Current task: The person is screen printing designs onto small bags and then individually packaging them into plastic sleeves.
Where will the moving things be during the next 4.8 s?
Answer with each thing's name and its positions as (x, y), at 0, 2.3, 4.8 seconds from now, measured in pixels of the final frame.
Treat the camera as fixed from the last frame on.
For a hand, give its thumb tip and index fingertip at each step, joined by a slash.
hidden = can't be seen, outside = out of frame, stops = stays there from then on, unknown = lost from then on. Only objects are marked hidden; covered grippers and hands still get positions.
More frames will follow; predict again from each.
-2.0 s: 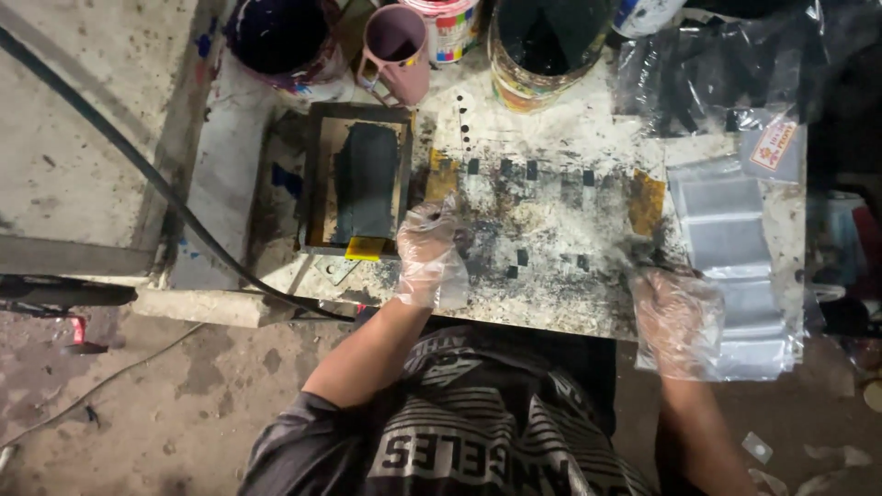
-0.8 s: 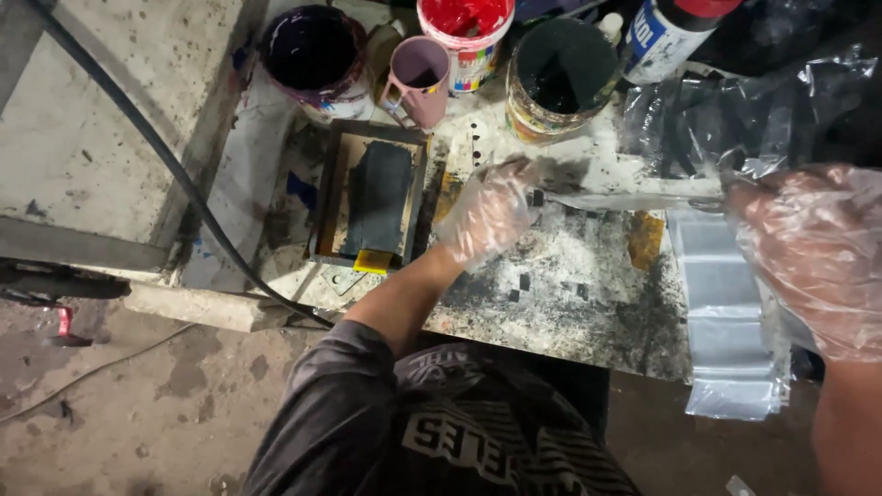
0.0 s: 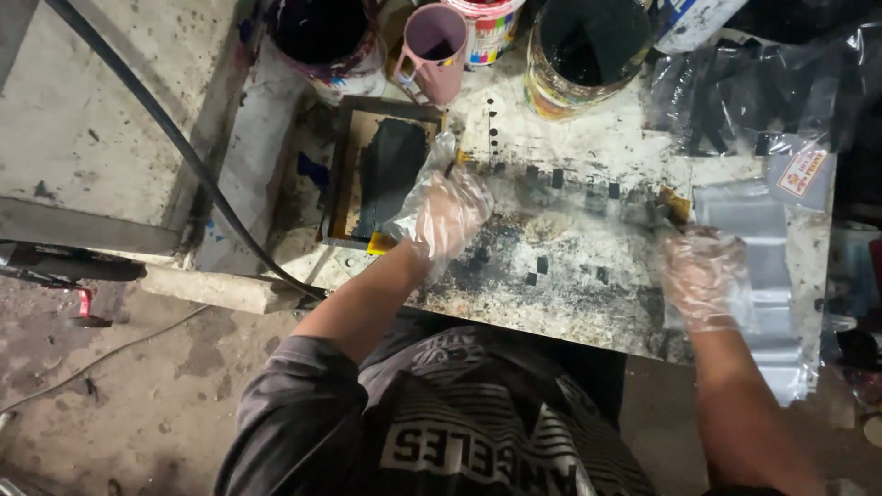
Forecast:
clear plastic bag: (576, 204) (558, 205) (593, 228)
left hand: (452, 163)/(457, 174) (432, 194)/(445, 194) (483, 197)/(474, 198)
right hand: (669, 241)/(692, 244) (641, 262)/(619, 251) (764, 217)/(716, 184)

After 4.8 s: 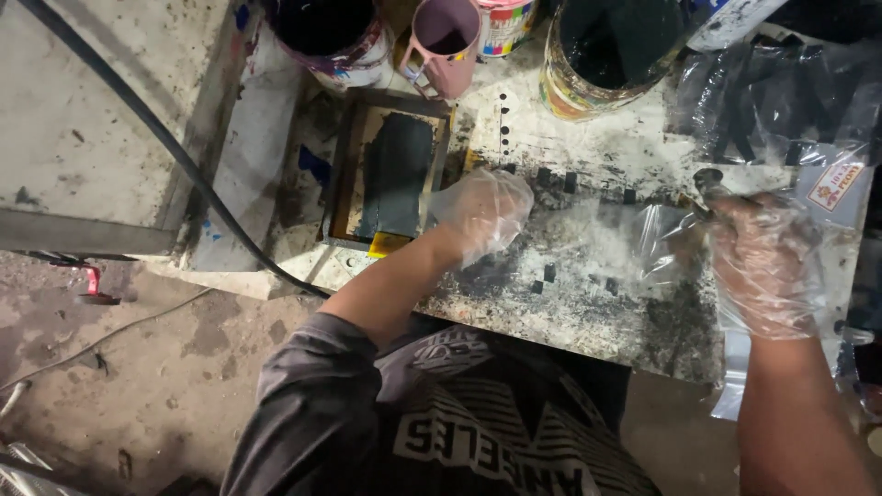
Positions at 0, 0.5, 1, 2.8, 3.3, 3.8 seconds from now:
clear plastic bag: (613, 234) (604, 230) (595, 244) (610, 197) (578, 220) (573, 228)
left hand: (496, 193)/(486, 194) (447, 209)/(459, 202) (479, 200)/(460, 203) (444, 128)/(479, 135) (475, 236)/(482, 220) (455, 217)/(474, 223)
right hand: (808, 238)/(757, 199) (789, 233)/(742, 218) (770, 263)/(720, 228) (754, 193)/(752, 189) (638, 271)/(648, 255) (638, 269)/(655, 245)

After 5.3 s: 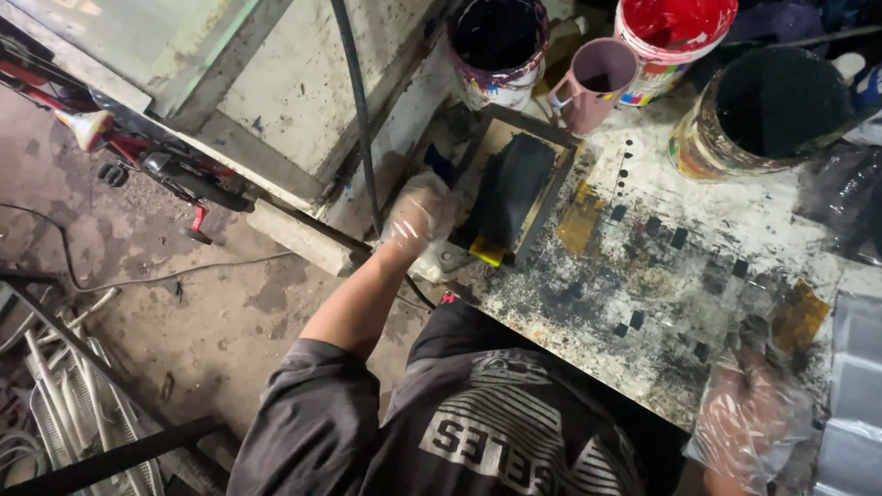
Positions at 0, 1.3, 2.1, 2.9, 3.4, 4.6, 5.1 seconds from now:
wooden screen printing frame: (510, 186) (516, 189) (706, 296) (724, 294) (715, 293) (710, 293) (733, 292)
left hand: (455, 203)/(447, 206) (456, 204)/(443, 209) (597, 320)/(620, 295) (668, 324)/(662, 310) (673, 330)/(654, 315) (664, 311)/(636, 310) (669, 275)/(686, 233)
right hand: (750, 353)/(753, 348) (745, 358)/(753, 352) (761, 405)/(767, 388) (732, 410)/(737, 399) (745, 407)/(746, 401) (743, 404)/(747, 396) (835, 405)/(835, 390)

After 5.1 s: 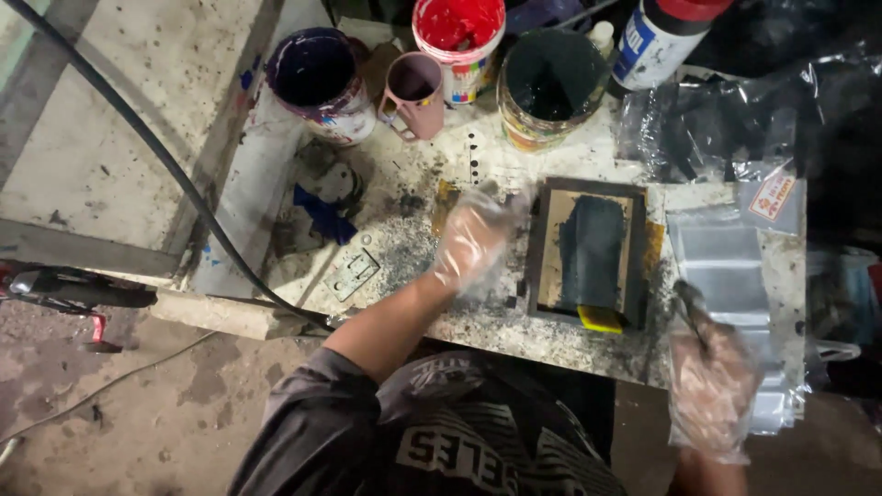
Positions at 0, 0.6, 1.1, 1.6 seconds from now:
ink-coated stirring stick: (587, 14) (587, 14) (652, 104) (676, 245)
left hand: (499, 255)/(504, 215) (479, 155)/(463, 160) (482, 200)/(490, 166) (476, 209)/(494, 180)
right hand: (678, 318)/(675, 305) (595, 75)/(632, 68) (743, 111)/(739, 116) (728, 280)/(733, 287)

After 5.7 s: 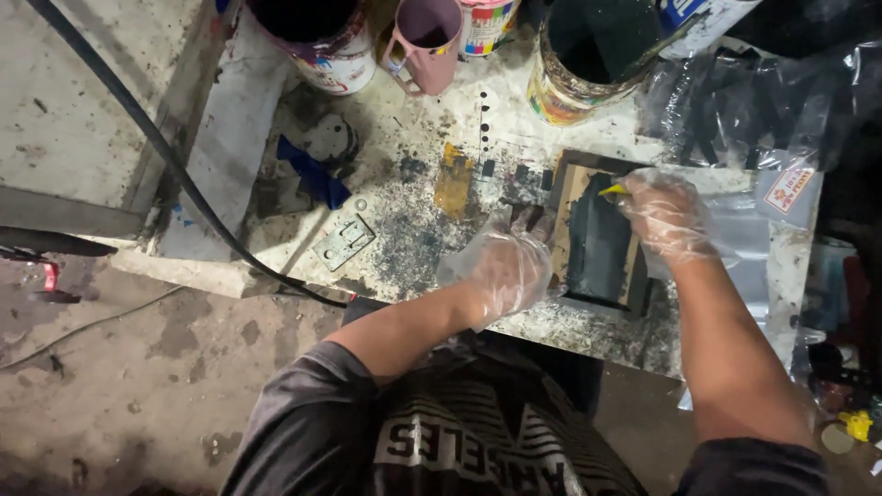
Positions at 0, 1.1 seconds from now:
left hand: (507, 218)/(524, 235) (521, 249)/(515, 257)
right hand: (622, 190)/(630, 191) (616, 199)/(615, 176)

